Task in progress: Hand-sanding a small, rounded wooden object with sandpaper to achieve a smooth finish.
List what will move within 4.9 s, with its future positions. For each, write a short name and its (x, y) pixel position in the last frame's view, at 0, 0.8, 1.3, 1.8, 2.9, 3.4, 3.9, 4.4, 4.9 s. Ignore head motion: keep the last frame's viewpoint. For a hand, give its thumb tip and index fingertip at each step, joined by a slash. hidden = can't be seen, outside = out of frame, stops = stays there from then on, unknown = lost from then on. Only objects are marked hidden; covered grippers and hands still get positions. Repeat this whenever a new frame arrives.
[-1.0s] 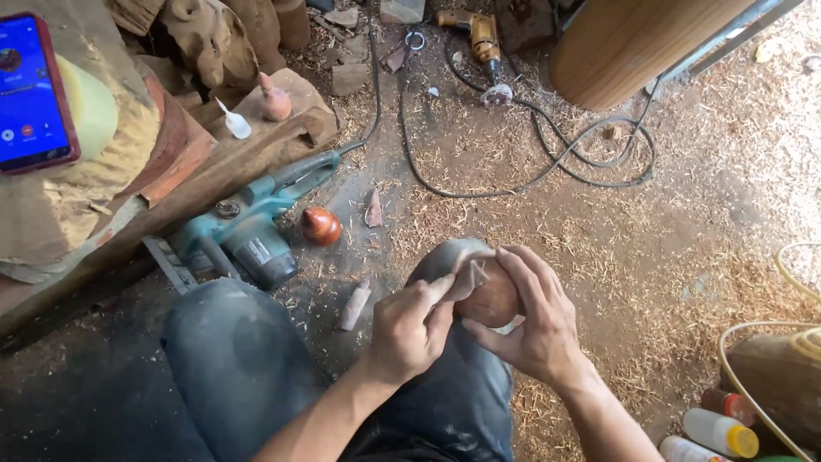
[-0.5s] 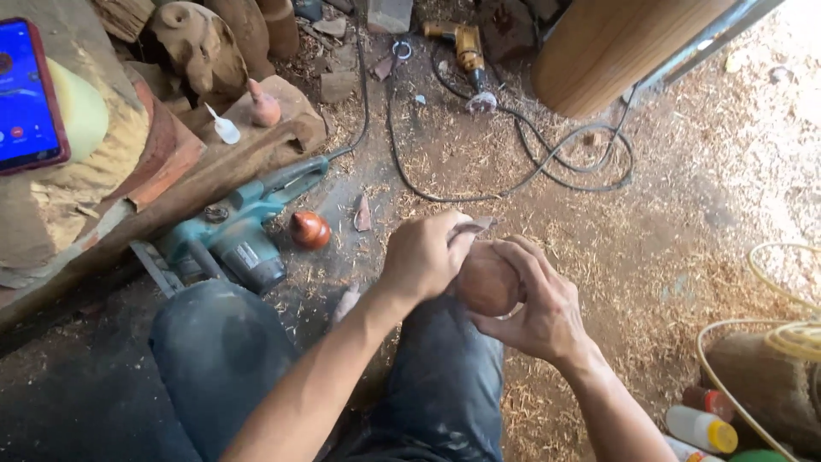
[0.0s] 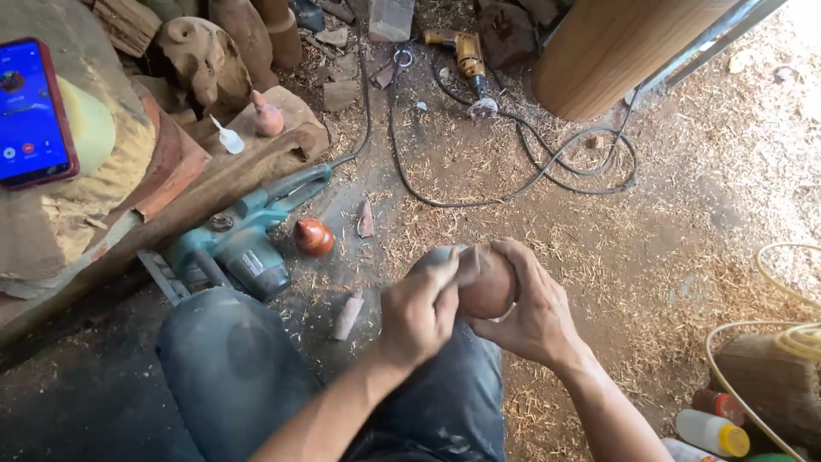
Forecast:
rounded brown wooden vessel: (488, 284) (482, 294) (484, 278) (490, 268) (485, 285) (494, 287) (505, 265) (490, 276) (506, 298)
folded piece of sandpaper: (463, 269) (463, 241) (469, 242) (439, 312) (435, 276) (476, 243) (507, 252) (475, 234) (481, 267)
left hand: (455, 273)/(457, 260) (456, 250)/(457, 249) (453, 249)/(457, 236) (433, 322)/(433, 302) (427, 256)/(440, 286) (485, 247)/(468, 260) (499, 258)/(478, 276) (482, 230)/(463, 253) (490, 265)/(476, 275)
right hand: (472, 322)/(496, 248) (459, 330)/(484, 262) (468, 310)/(489, 245) (466, 307)/(503, 230) (462, 322)/(507, 246) (514, 266)/(516, 253) (513, 258)/(528, 250) (502, 282)/(510, 242) (538, 293)/(546, 279)

